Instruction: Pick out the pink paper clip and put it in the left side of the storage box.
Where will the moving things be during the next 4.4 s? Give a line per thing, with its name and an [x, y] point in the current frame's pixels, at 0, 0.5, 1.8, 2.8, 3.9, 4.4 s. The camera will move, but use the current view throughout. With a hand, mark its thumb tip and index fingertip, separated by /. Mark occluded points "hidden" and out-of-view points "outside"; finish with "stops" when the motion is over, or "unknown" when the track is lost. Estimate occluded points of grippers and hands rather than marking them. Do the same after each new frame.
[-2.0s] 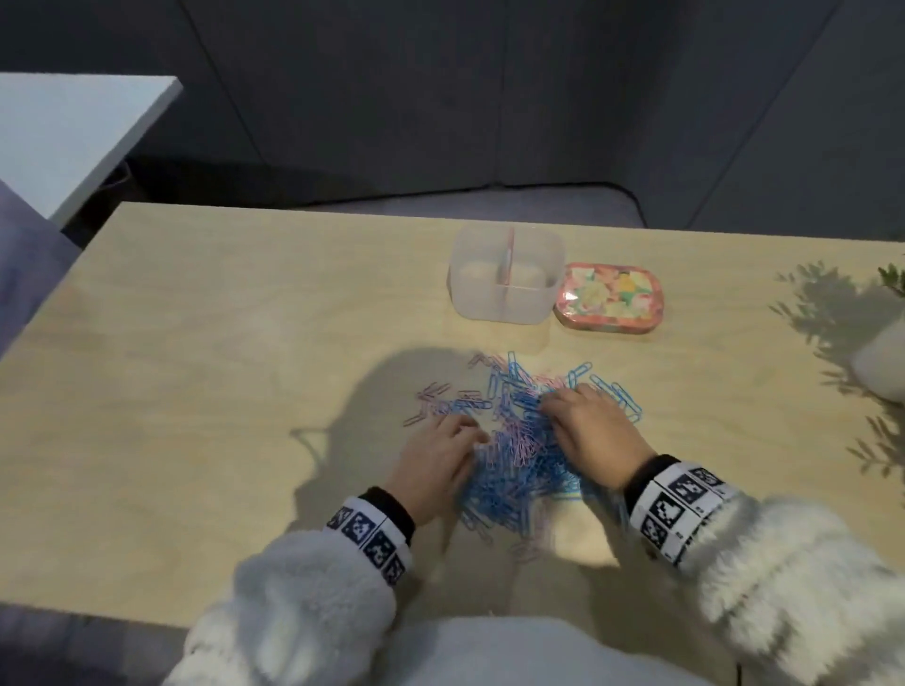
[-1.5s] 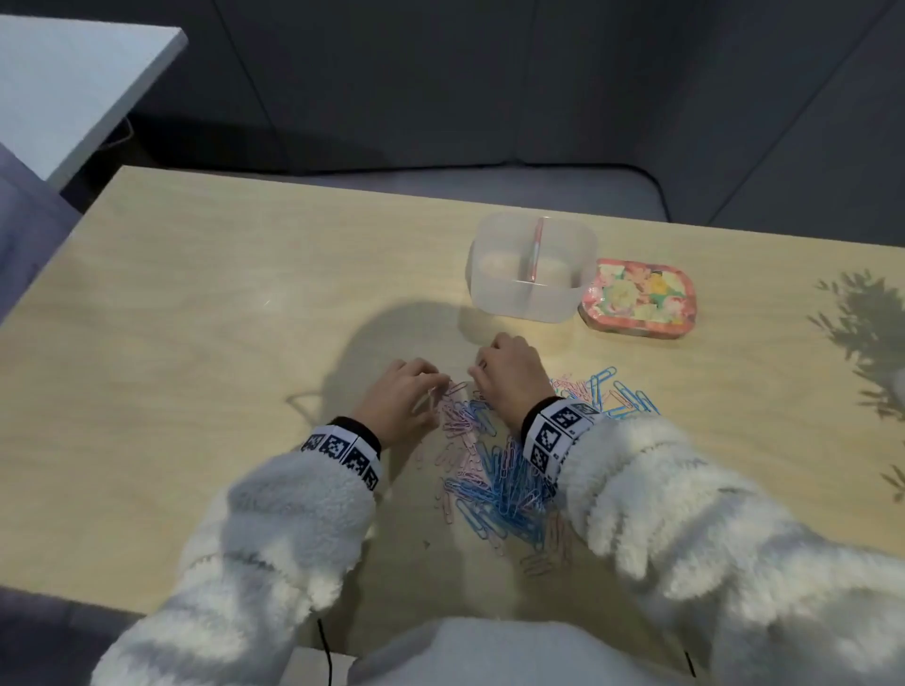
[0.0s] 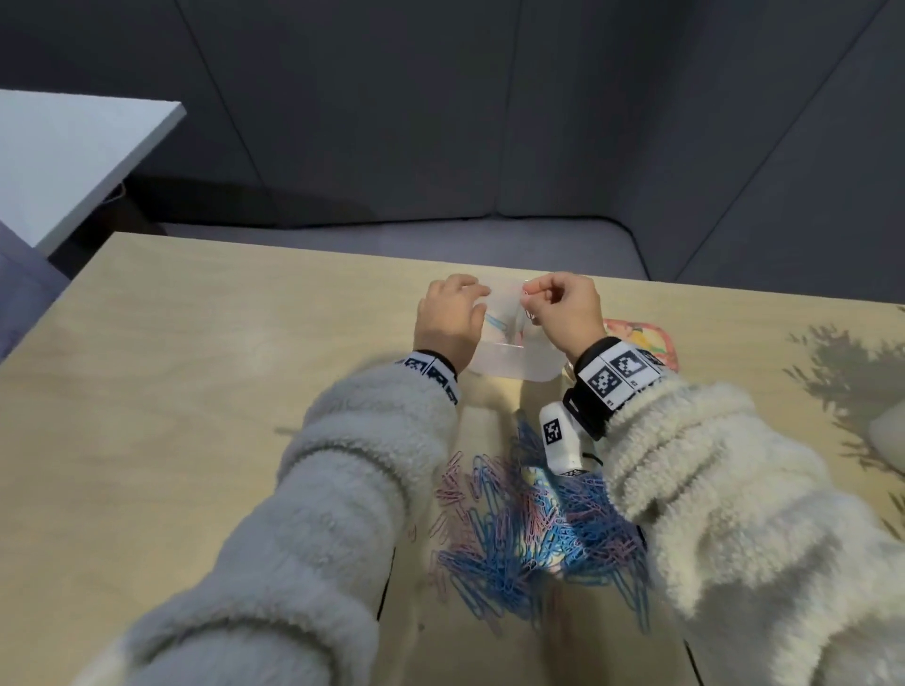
pink paper clip: hidden hidden hidden [437, 478] [496, 308] hidden
left hand: [480, 304]/[485, 290] [475, 350]/[463, 321] [483, 358]/[471, 320] [448, 542]/[425, 476] [448, 464]/[445, 461] [474, 312]/[473, 322]
right hand: [525, 299]/[523, 293] [498, 321]/[482, 318] [491, 348]/[489, 349] [448, 515]/[443, 476] [506, 305]/[492, 302] [495, 473]/[499, 471]

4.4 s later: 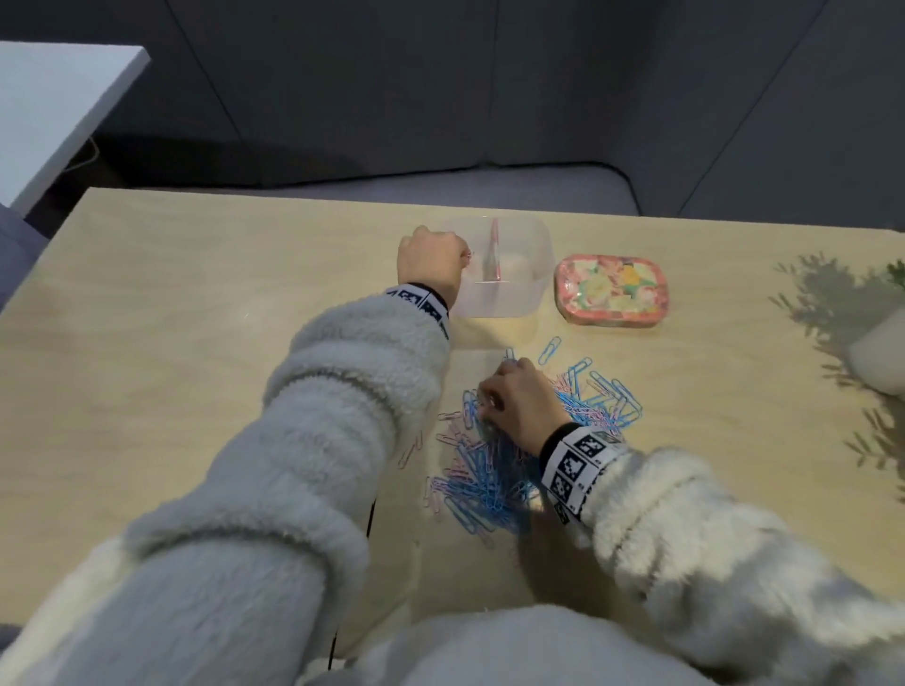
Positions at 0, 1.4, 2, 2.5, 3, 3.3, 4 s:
pile of blue and pink paper clips: [516, 446] [516, 446] [516, 446] [516, 446] [548, 445] [561, 457] [568, 475]
small bunch of pink paper clips: hidden [446, 434] [479, 250] [499, 251] hidden hidden hidden
left hand: [459, 248]/[459, 261] [423, 433]/[420, 428] [421, 421]/[423, 422] [463, 261]/[469, 266] [444, 471]/[440, 458] [443, 491]/[437, 478] [442, 544]/[440, 543]
right hand: [485, 406]/[488, 405] [445, 427]/[455, 426] [472, 236]/[478, 250] [512, 252]/[487, 245] [478, 491]/[472, 483] [498, 477]/[498, 479] [512, 451]/[505, 446]

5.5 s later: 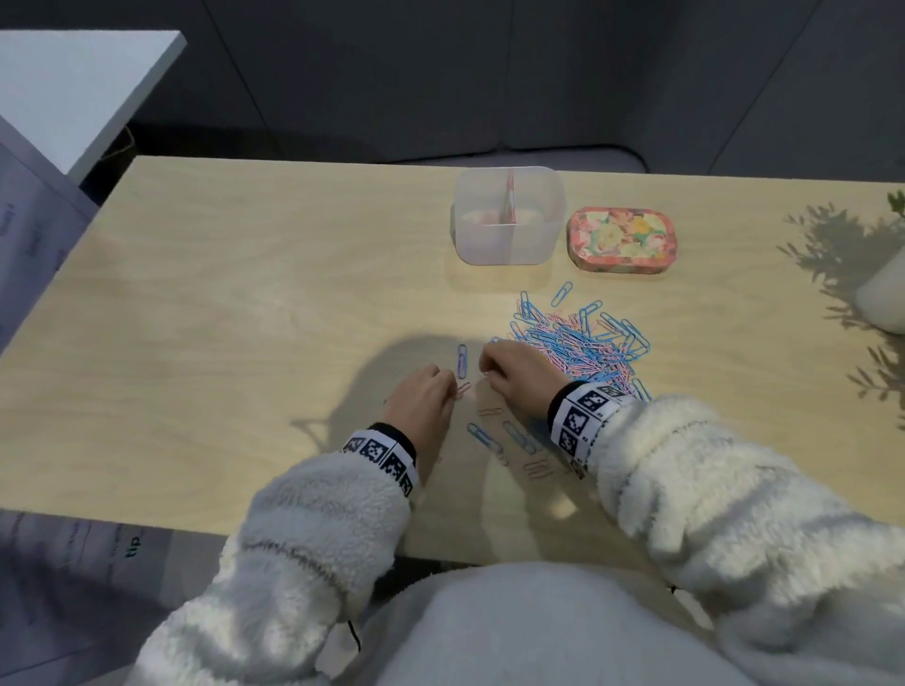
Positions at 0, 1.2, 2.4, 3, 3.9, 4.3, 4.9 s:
small bunch of pink paper clips: hidden [557, 430] [519, 358] [518, 360] [556, 270] [491, 187] hidden
left hand: [452, 390]/[449, 390] [471, 405]/[486, 408] [443, 350]/[457, 346] [461, 351]/[453, 361] [479, 194]/[477, 198] [452, 182]/[466, 171] [514, 348]/[521, 343]
right hand: [494, 372]/[488, 374] [562, 425]/[547, 430] [514, 349]/[519, 365] [522, 363]/[520, 367] [548, 275]/[539, 271] [493, 175]/[484, 173] [585, 274]/[570, 282]

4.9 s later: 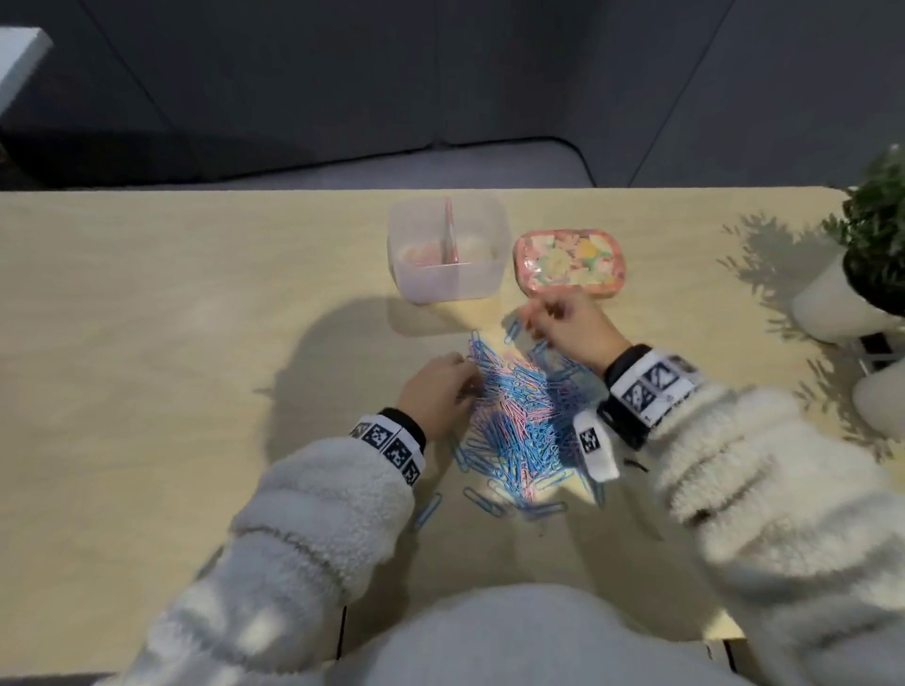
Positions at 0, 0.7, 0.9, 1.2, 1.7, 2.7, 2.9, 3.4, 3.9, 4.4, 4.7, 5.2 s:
small bunch of pink paper clips: [534, 317] [535, 336] [536, 342] [536, 349] [541, 349] [553, 348] [540, 357] [467, 349] [491, 349] [466, 392] [477, 371] [476, 396]
small bunch of pink paper clips: hidden hidden hidden hidden hidden [459, 357] [456, 364] [448, 384] [448, 400] [448, 416] [431, 389] [407, 398]
left hand: [470, 397]/[477, 389] [470, 348]/[479, 340] [450, 347]/[447, 342] [416, 340]/[415, 332] [428, 349]/[428, 346] [468, 371]/[467, 369] [462, 360]/[461, 365] [463, 397]/[451, 389] [416, 378]/[414, 381] [452, 413]/[441, 408] [429, 388]/[430, 384] [411, 401]/[411, 398]
right hand: [537, 315]/[522, 324] [517, 369]/[512, 371] [521, 367]/[521, 366] [530, 355]/[527, 359] [520, 306]/[522, 327] [547, 336]/[530, 335] [511, 364]/[517, 374] [457, 351]/[461, 349] [493, 354]/[481, 349] [468, 390]/[471, 387] [473, 372]/[477, 375] [480, 396]/[473, 396]

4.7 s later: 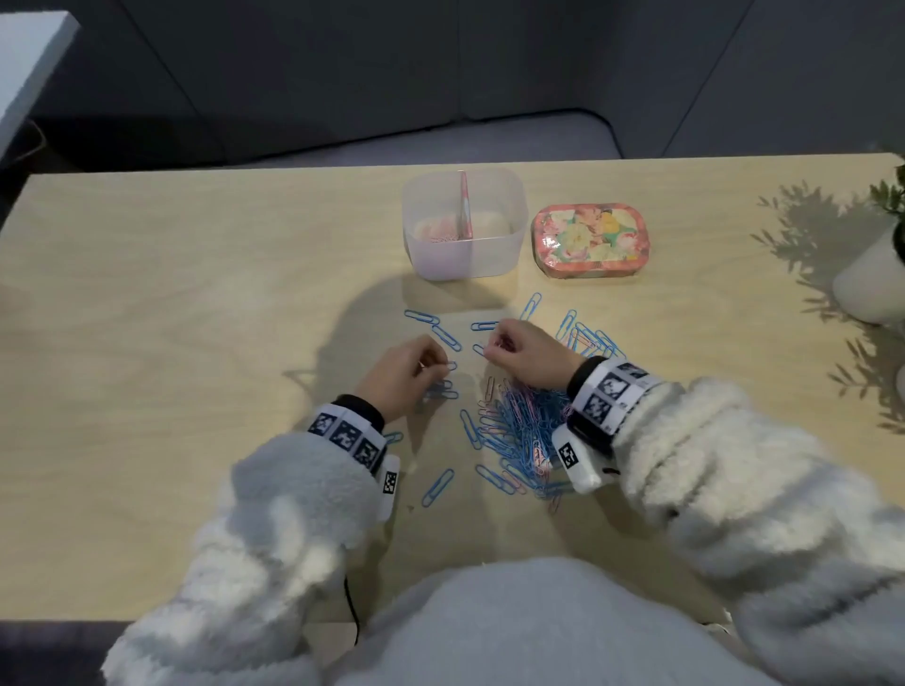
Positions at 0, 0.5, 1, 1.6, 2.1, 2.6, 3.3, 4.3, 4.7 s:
small bunch of pink paper clips: [491, 349] [490, 374] [465, 252] [450, 231] hidden hidden hidden hidden hidden
small bunch of pink paper clips: [444, 366] [420, 375] [430, 310] [442, 228] hidden hidden hidden hidden hidden
small bunch of pink paper clips: hidden hidden hidden hidden hidden hidden [616, 345] [625, 335] [580, 335]
left hand: [442, 365]/[444, 362] [424, 379]/[425, 376] [418, 373]/[414, 373] [421, 221]/[430, 220] [496, 276]/[494, 283] [475, 364]/[478, 357] [497, 338]/[489, 337] [502, 326]/[500, 335] [492, 331]/[483, 335]
right hand: [486, 350]/[491, 353] [493, 374]/[486, 374] [456, 269]/[464, 277] [487, 204]/[462, 194] [599, 322]/[575, 322] [547, 331]/[548, 332] [616, 329]/[605, 330] [619, 309]/[609, 316] [573, 336]/[580, 352]

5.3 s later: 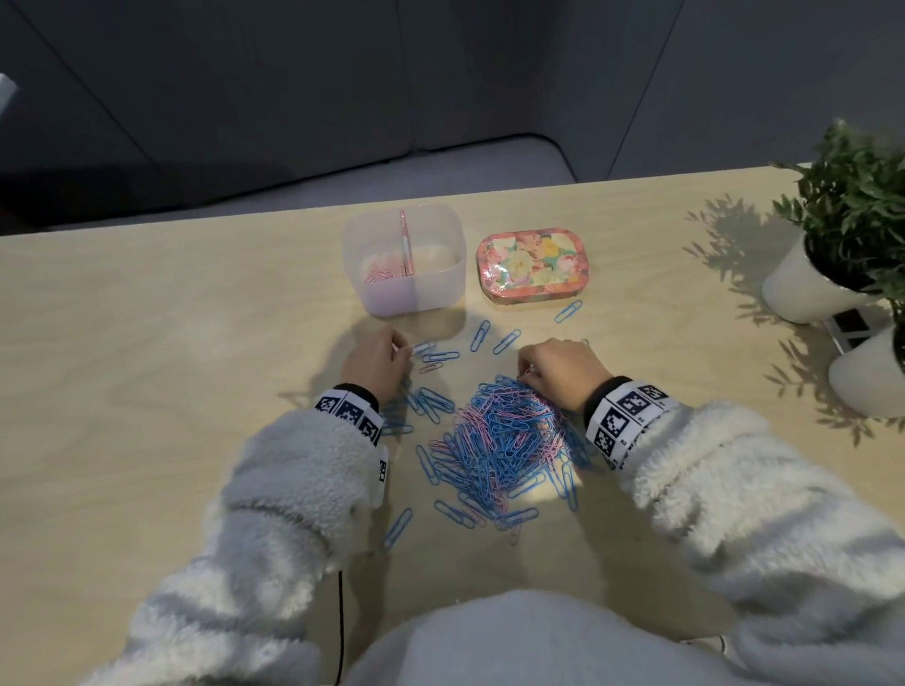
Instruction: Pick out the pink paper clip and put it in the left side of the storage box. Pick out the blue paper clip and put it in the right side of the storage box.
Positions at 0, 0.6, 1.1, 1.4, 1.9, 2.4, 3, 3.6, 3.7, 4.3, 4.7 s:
small bunch of pink paper clips: [566, 358] [607, 357] [576, 395] [623, 389] [558, 402] [639, 395] [626, 373] [654, 364] [643, 344] [514, 289] [410, 246]
left hand: [405, 344]/[403, 349] [444, 360]/[438, 364] [523, 374]/[518, 388] [542, 411]/[526, 404] [523, 396]/[519, 385] [469, 365]/[466, 369] [540, 345]/[538, 346] [593, 342]/[584, 339] [583, 342]/[574, 341] [385, 241]/[389, 252] [356, 283]/[373, 276]
right hand: [522, 373]/[525, 371] [609, 354]/[600, 349] [560, 406]/[570, 402] [613, 397]/[617, 409] [556, 405]/[554, 401] [629, 372]/[627, 375] [613, 378]/[619, 365] [650, 346]/[641, 340] [641, 335]/[637, 346] [589, 331]/[604, 344] [417, 243]/[420, 251]

